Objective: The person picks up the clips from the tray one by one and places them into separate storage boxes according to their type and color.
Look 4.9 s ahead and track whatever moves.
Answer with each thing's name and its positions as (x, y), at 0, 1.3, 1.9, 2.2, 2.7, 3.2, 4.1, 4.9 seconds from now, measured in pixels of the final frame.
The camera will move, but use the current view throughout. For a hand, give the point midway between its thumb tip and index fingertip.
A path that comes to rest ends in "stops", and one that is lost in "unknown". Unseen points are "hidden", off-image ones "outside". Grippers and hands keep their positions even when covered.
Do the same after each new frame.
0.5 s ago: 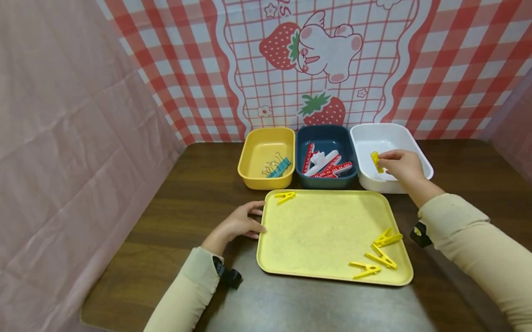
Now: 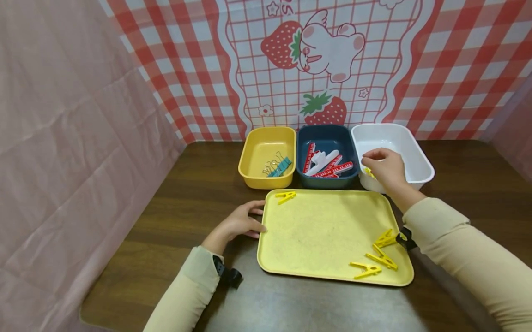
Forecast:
yellow clothespin: (286, 196) (284, 196) (280, 201) (290, 193) (330, 185) (376, 172) (391, 174) (395, 175)
right hand: (367, 158) (290, 198) (291, 203) (300, 197) (339, 190) (382, 176) (397, 175) (384, 239)

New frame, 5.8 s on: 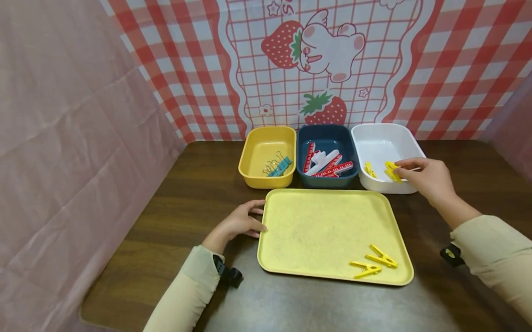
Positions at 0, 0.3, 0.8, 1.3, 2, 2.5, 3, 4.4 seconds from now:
yellow clothespin: (382, 257) (382, 257) (382, 257) (379, 255) (379, 248) (385, 220) (396, 173) (378, 172)
right hand: (398, 167) (406, 155) (394, 192) (376, 250) (381, 252) (381, 212) (398, 164) (369, 252)

